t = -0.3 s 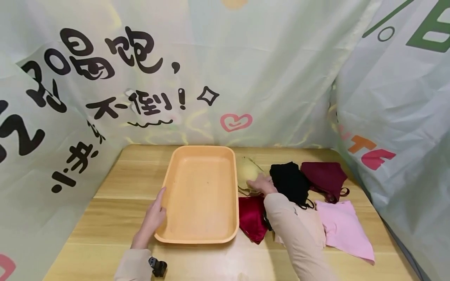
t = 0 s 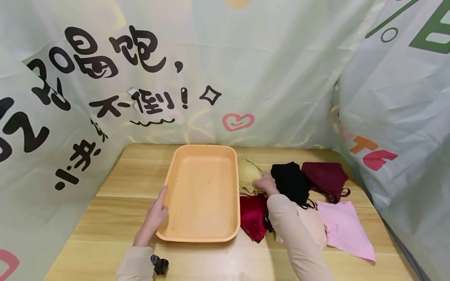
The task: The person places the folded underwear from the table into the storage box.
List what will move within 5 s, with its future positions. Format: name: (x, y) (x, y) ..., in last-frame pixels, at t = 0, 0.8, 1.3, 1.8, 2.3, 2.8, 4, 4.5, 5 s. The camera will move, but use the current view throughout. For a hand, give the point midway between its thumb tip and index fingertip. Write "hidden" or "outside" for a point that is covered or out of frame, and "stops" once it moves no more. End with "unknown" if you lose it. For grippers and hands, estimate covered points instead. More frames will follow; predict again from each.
folded yellow-green bra: (249, 175) (253, 170) (255, 160) (239, 160) (221, 170) (216, 174) (212, 175) stops
right hand: (263, 180) (272, 164) (274, 154) (256, 154) (234, 164) (228, 169) (235, 176) (248, 188) (259, 200)

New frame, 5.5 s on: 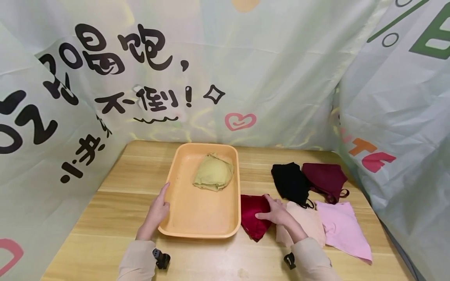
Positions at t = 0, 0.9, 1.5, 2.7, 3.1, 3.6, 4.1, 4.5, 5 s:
folded shiny red bra: (256, 215) (256, 216) (256, 216) (265, 201) (263, 198) (250, 199) (238, 200) (229, 201) (222, 204)
right hand: (264, 206) (264, 205) (266, 204) (284, 196) (284, 194) (270, 194) (257, 195) (248, 195) (238, 197)

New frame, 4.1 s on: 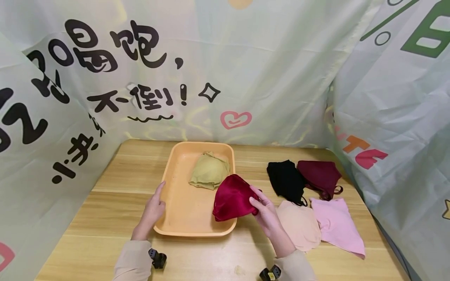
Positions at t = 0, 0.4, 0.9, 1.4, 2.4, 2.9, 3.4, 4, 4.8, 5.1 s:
folded shiny red bra: (234, 198) (226, 200) (218, 202) (217, 205) (217, 210) (214, 210) (207, 211) (204, 212) stops
right hand: (253, 193) (244, 193) (234, 195) (229, 198) (226, 204) (227, 204) (226, 208) (233, 206) (268, 205) (282, 207)

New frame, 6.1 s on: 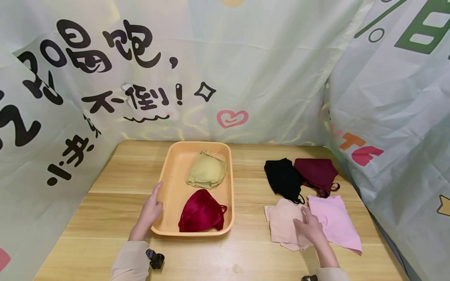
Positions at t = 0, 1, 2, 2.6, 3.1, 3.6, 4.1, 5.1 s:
folded pale peach bra: (290, 224) (286, 225) (284, 225) (278, 214) (270, 205) (261, 201) (245, 200) (223, 193)
right hand: (304, 214) (298, 217) (301, 215) (298, 205) (289, 198) (281, 194) (266, 192) (242, 185)

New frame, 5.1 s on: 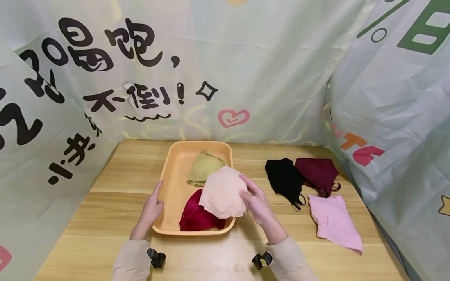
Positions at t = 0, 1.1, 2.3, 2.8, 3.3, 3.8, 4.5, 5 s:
folded pale peach bra: (224, 193) (210, 202) (207, 207) stops
right hand: (244, 185) (225, 192) (223, 198) (226, 201) (228, 201) (244, 190) (283, 171) (287, 170)

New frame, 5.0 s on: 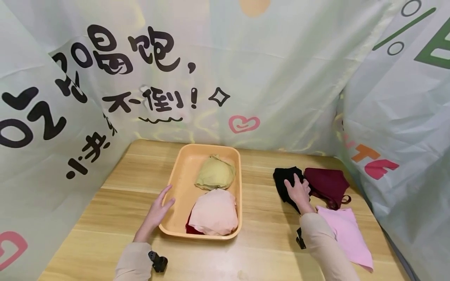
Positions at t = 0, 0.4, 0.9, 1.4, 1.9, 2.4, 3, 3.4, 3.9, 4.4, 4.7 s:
folded black bra: (290, 185) (288, 187) (288, 188) (290, 190) (290, 191) (287, 189) (285, 183) (281, 180) (269, 175) (246, 172) (234, 172)
right hand: (296, 178) (295, 182) (303, 187) (305, 190) (306, 185) (304, 181) (301, 175) (298, 173) (286, 166) (261, 164) (249, 164)

